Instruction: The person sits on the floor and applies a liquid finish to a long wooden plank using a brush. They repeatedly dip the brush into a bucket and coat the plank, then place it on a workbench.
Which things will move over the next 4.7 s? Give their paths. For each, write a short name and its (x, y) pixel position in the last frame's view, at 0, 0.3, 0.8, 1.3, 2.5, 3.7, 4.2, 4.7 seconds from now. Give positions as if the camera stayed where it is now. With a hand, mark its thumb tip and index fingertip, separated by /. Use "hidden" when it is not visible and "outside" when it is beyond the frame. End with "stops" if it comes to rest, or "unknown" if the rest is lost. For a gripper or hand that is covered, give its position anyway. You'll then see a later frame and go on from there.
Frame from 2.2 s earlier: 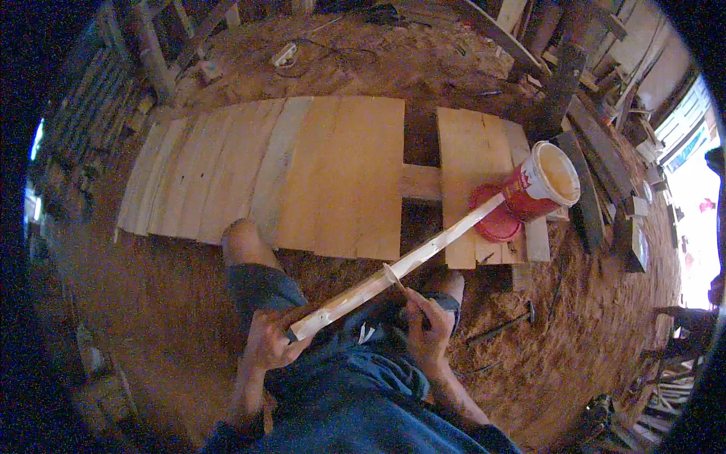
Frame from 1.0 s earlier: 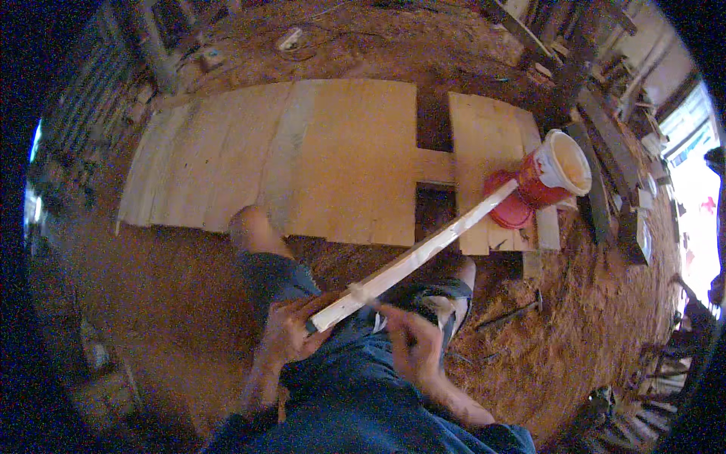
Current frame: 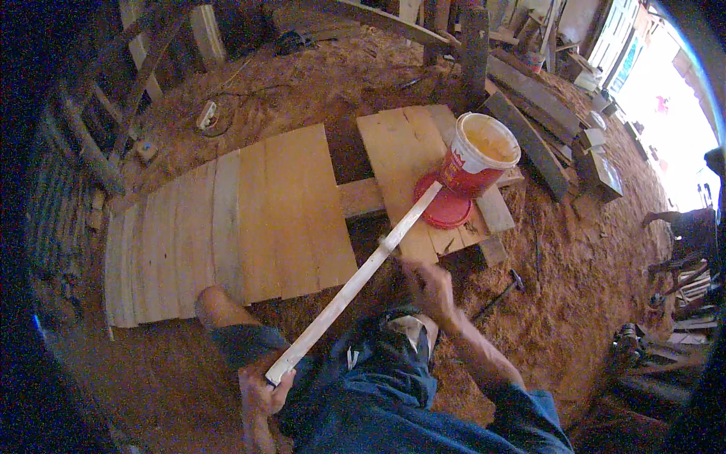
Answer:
long light wooden plank: (358, 280) (359, 273) (350, 263) (336, 248) (340, 247) (390, 250) (378, 264) (384, 267)
small thin brush: (395, 253) (425, 208) (450, 185) hidden (478, 146) (501, 140) (420, 214) (425, 217)
left hand: (291, 371)/(284, 355) (286, 372)/(278, 360) (271, 364)/(257, 355) (241, 321)/(224, 307) (248, 355)/(230, 331) (308, 326)/(278, 290) (293, 351)/(262, 316) (310, 351)/(276, 326)
right hand: (408, 270)/(406, 264) (438, 219)/(435, 215) (463, 197)/(463, 197) (478, 143)/(479, 146) (488, 156)/(490, 152) (502, 149)/(498, 152) (422, 229)/(426, 226) (434, 231)/(434, 232)

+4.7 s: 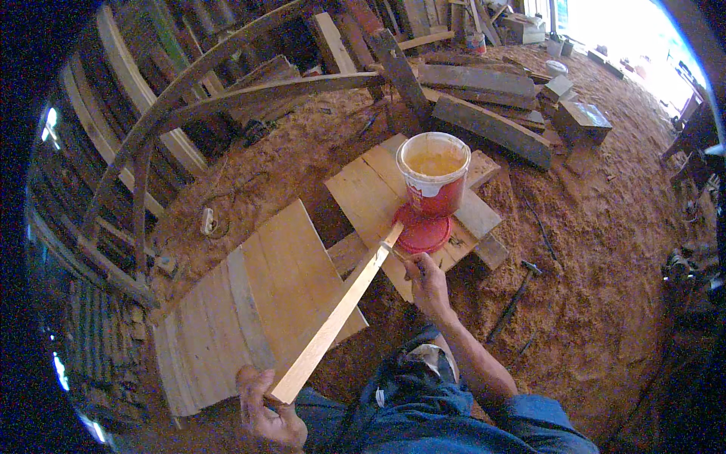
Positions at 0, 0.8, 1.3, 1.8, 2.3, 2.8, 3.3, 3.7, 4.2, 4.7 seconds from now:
long light wooden plank: (338, 316) (335, 317) (338, 316) (337, 318) (336, 317) (329, 329) (330, 330) (332, 317) (330, 308) (330, 306)
small thin brush: (396, 253) (395, 262) (363, 308) (371, 292) (332, 363) (327, 395) (372, 321) (397, 227) (405, 234) (380, 259)
left hand: (291, 390)/(266, 376) (286, 395)/(258, 378) (293, 399)/(271, 382) (293, 398)/(270, 381) (291, 398)/(275, 382) (298, 401)/(280, 385) (297, 400)/(283, 387) (285, 399)/(263, 381) (272, 394)/(250, 379) (268, 389)/(250, 381)
right hand: (408, 262)/(410, 263) (409, 275)/(407, 273) (383, 315)/(380, 310) (389, 311)/(385, 303) (359, 376)/(352, 368) (351, 402)/(343, 395) (385, 340)/(386, 339) (401, 237)/(400, 233) (413, 239)/(412, 237) (391, 273)/(390, 272)

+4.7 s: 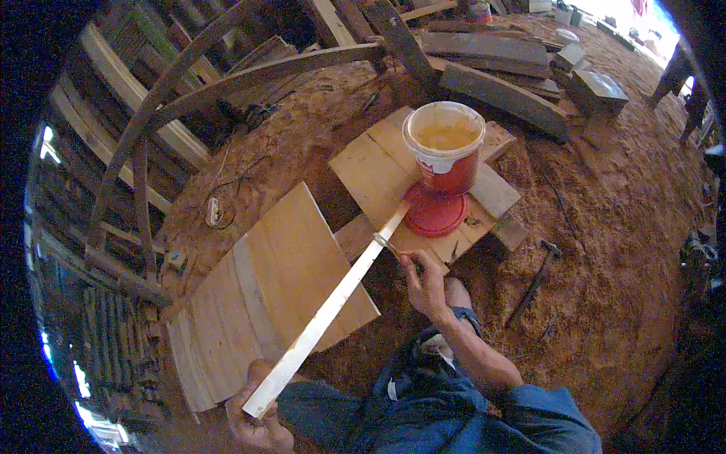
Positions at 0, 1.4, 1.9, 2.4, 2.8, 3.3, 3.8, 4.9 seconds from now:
long light wooden plank: (332, 306) (335, 298) (334, 302) (335, 301) (332, 303) (328, 303) (327, 320) (322, 344)
small thin brush: (389, 246) (417, 207) (399, 226) (417, 205) (409, 219) (377, 267) (354, 318) (367, 412)
left hand: (268, 402)/(251, 391) (268, 405)/(249, 395) (262, 402)/(246, 394) (260, 407)/(246, 392) (259, 410)/(244, 394) (256, 411)/(243, 392) (270, 402)/(249, 391) (292, 406)/(284, 398)
right hand: (401, 262)/(401, 260) (428, 218)/(427, 214) (413, 236)/(412, 233) (427, 213)/(427, 210) (424, 229)/(423, 226) (399, 278)/(395, 276) (386, 331)/(381, 326) (380, 424)/(386, 418)

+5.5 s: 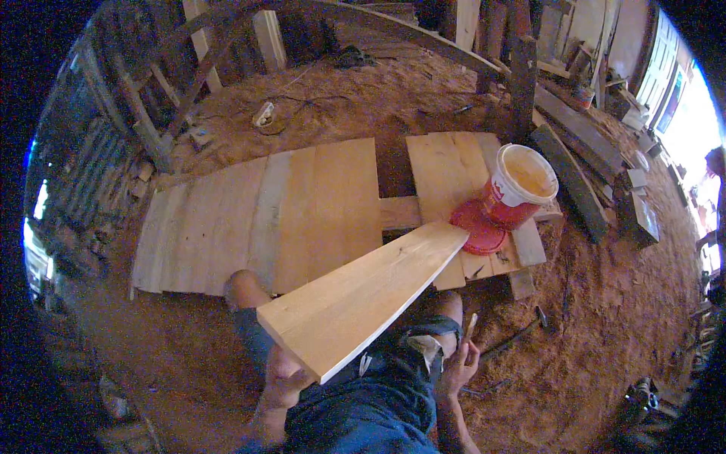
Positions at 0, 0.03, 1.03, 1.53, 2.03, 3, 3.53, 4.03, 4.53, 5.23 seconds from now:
long light wooden plank: (363, 299) (363, 299) (401, 212) (401, 212) (398, 212) stops
small thin brush: (470, 331) (468, 332) (459, 338) (459, 339) (458, 338) (458, 339) (459, 337) (485, 330) (492, 419) outside
left hand: (308, 363)/(302, 323) (296, 363)/(299, 326) (419, 290)/(412, 281) (415, 286)/(407, 279) (416, 283)/(411, 279) (413, 281)/(406, 275) (424, 309)/(427, 304) (414, 301)/(410, 290) (483, 369)/(491, 368) (398, 430)/(396, 418)
right hand: (466, 342)/(463, 343) (464, 343)/(462, 344) (454, 343)/(455, 341) (454, 344)/(454, 343) (454, 344)/(454, 344) (454, 346)/(454, 345) (458, 343)/(457, 344) (479, 343)/(476, 343) (480, 424)/(477, 428) outside

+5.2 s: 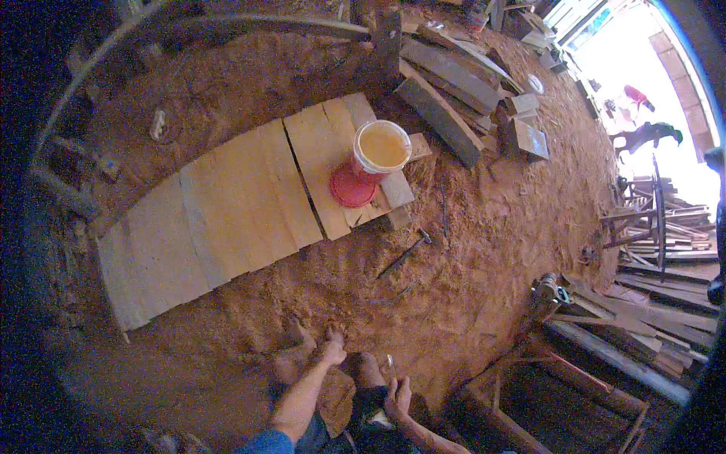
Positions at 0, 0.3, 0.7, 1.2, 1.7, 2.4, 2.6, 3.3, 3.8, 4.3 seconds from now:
small thin brush: (391, 369) (395, 366) (448, 298) (447, 167) (412, 128) (403, 125) (430, 112) (440, 110) hidden hidden
red and white plastic bucket: (379, 152) (379, 152) (379, 152) (379, 152) (379, 152) (374, 149) (398, 137) (417, 135) stops
left hand: (343, 342)/(339, 334) (304, 337)/(298, 328) (378, 343)/(337, 321) (399, 318)/(372, 300) (377, 294)/(354, 287) (329, 265)/(312, 268) (324, 258)/(309, 263) (339, 225)/(330, 227) (318, 208)/(309, 212) (319, 211)/(314, 212)
right hand: (392, 379)/(396, 382) (398, 376)/(399, 379) (441, 311)/(446, 317) (443, 185)/(448, 185) (405, 142)/(408, 142) (405, 139)/(416, 141) (428, 129)/(436, 130) (443, 121)/(446, 122) (402, 140)/(398, 140) (401, 130)/(393, 131)

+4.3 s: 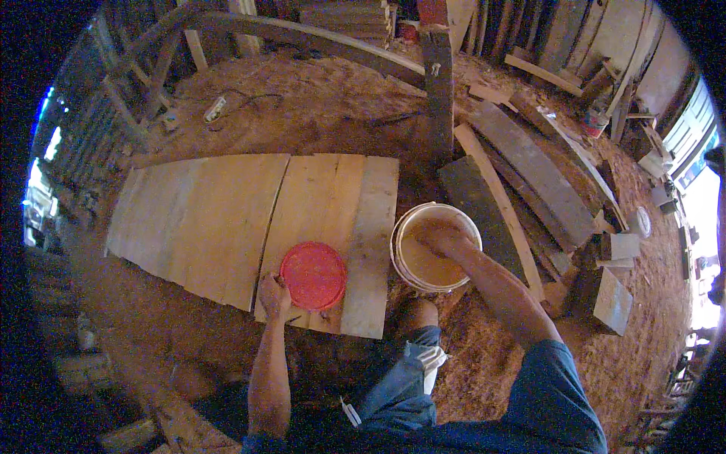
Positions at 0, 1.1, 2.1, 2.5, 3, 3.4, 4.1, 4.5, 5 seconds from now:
small thin brush: hidden (468, 216) (463, 224) (457, 222) (350, 264) (345, 286) (331, 294) (341, 282) (315, 341)
round red plastic lid: (313, 276) (324, 376) stops
long light wooden plank: (284, 235) (289, 238) (266, 262) (294, 318) (281, 336) (274, 335) (272, 339) (264, 348) (260, 357)
left hand: (280, 281)/(275, 278) (279, 327)/(286, 320) (245, 347)/(238, 337) (258, 390)/(239, 382) (269, 407)/(255, 394) (266, 408)/(254, 395) (268, 410)/(255, 395) stops
right hand: (429, 232)/(422, 229) (474, 233)/(475, 226) (466, 237)/(464, 238) (464, 241)/(455, 237) (359, 279)/(359, 274) (360, 303)/(360, 295) (348, 315)/(343, 306) (354, 298)/(354, 290) (333, 358)/(328, 352)

